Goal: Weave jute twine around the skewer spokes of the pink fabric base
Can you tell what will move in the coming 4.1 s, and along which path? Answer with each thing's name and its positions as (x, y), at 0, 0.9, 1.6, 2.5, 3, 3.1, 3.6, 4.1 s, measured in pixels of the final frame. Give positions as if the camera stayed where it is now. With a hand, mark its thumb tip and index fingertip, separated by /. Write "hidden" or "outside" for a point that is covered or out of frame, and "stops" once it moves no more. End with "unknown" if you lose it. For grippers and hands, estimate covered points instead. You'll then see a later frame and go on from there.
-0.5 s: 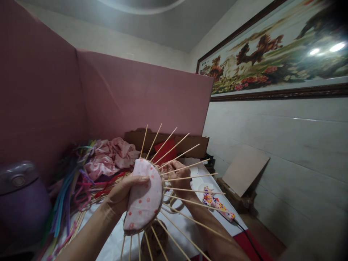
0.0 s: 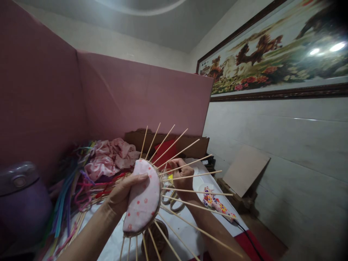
pink polka-dot fabric base with skewer spokes: (143, 197) (135, 200) (136, 202) (145, 187) (144, 188) (144, 188) (135, 185) (130, 184)
jute twine strand: (166, 168) (163, 167) (164, 166) (173, 160) (172, 161) (172, 161) (183, 158) (184, 160)
left hand: (148, 178)/(152, 179) (149, 178)/(158, 180) (151, 179)/(163, 184) (144, 166)/(150, 171) (146, 172)/(152, 174) (146, 172)/(151, 175) (142, 172)/(145, 174) (138, 171)/(142, 174)
right hand: (171, 162)/(169, 165) (168, 170)/(166, 171) (169, 169)/(168, 169) (178, 156)/(177, 160) (177, 157)/(178, 161) (176, 157)/(178, 162) (190, 152)/(191, 159) (191, 154)/(194, 161)

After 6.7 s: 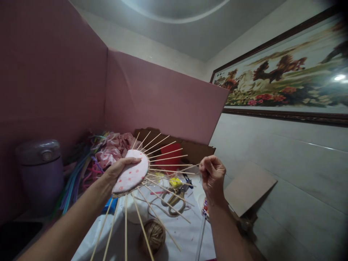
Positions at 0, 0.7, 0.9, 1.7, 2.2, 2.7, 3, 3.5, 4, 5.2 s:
pink polka-dot fabric base with skewer spokes: (132, 173) (131, 171) (130, 170) (131, 172) (139, 179) (151, 192) (153, 192) (148, 188) (139, 180) (147, 195)
jute twine strand: (196, 165) (196, 165) (195, 165) (191, 162) (170, 171) (174, 174) (175, 173) (178, 167) (191, 163) (173, 171)
left hand: (140, 163)/(142, 165) (138, 161)/(140, 162) (137, 160)/(139, 161) (139, 162)/(142, 166) (148, 167)/(151, 172) (161, 178)/(164, 180) (162, 179)/(165, 182) (157, 177)/(160, 179) (149, 170)/(151, 173) (160, 184)/(164, 182)
right hand: (206, 158)/(207, 165) (205, 157)/(206, 165) (203, 158)/(205, 165) (195, 159)/(198, 163) (169, 167)/(172, 172) (168, 171)/(170, 175) (172, 168)/(173, 173) (181, 162)/(182, 167) (198, 159)/(197, 163) (172, 165)/(173, 171)

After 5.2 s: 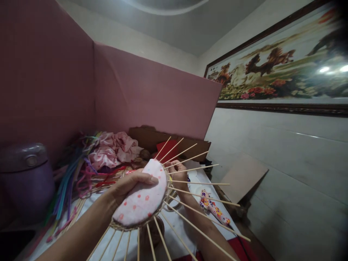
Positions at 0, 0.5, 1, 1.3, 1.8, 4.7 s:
pink polka-dot fabric base with skewer spokes: (144, 194) (151, 199) (152, 195) (149, 194) (148, 196) (152, 169)
jute twine strand: (169, 167) (171, 169) (172, 170) (170, 169) (173, 164) (146, 211)
left hand: (155, 182)/(160, 180) (161, 188)/(166, 190) (161, 179)/(165, 182) (158, 176)/(160, 179) (156, 180)/(157, 176) (140, 154)/(143, 151)

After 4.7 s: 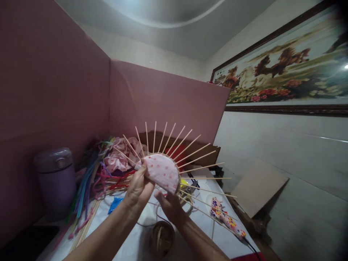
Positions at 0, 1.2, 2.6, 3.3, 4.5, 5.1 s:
pink polka-dot fabric base with skewer spokes: (162, 173) (201, 177) (206, 175) (194, 179) (193, 180) (195, 186)
jute twine strand: (157, 214) (170, 185) (175, 194) (173, 189) (172, 183) (174, 186)
left hand: (150, 158)/(153, 155) (173, 182)/(171, 189) (171, 202)/(170, 209) (179, 187)/(178, 188) (175, 180)/(171, 187) (178, 184)/(176, 191)
right hand: (161, 187)/(165, 176) (198, 177)/(195, 174) (206, 173)/(199, 169) (191, 179)/(187, 176) (192, 179)/(187, 177) (186, 183)/(183, 181)

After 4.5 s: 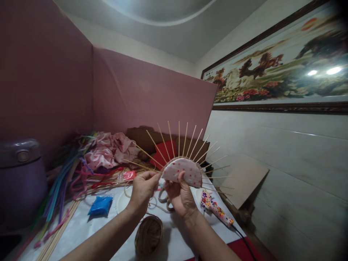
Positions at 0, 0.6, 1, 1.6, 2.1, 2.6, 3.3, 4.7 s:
pink polka-dot fabric base with skewer spokes: (183, 172) (185, 177) (186, 176) (188, 170) (181, 172) (175, 176) (180, 173) (184, 171)
jute twine strand: (160, 175) (163, 178) (163, 179) (147, 168) (147, 169) (149, 170) (140, 164) hidden
left hand: (163, 172)/(160, 179) (167, 176)/(165, 184) (164, 178)/(164, 183) (145, 166)/(146, 166) (148, 167)/(146, 168) (146, 169)/(149, 168) (135, 161)/(136, 161) unknown
right hand: (182, 171)/(177, 169) (175, 175)/(172, 174) (176, 175)/(173, 174) (178, 171)/(175, 173) (172, 178)/(167, 178) (167, 181)/(159, 184) (172, 175)/(169, 179) (175, 174)/(173, 176)

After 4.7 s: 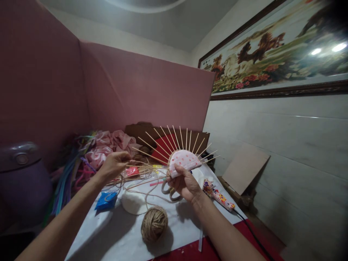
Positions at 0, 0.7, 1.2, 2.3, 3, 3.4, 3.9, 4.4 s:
jute twine strand: hidden (158, 171) (159, 174) (160, 172) (169, 175) (171, 176) (170, 176) (168, 176)

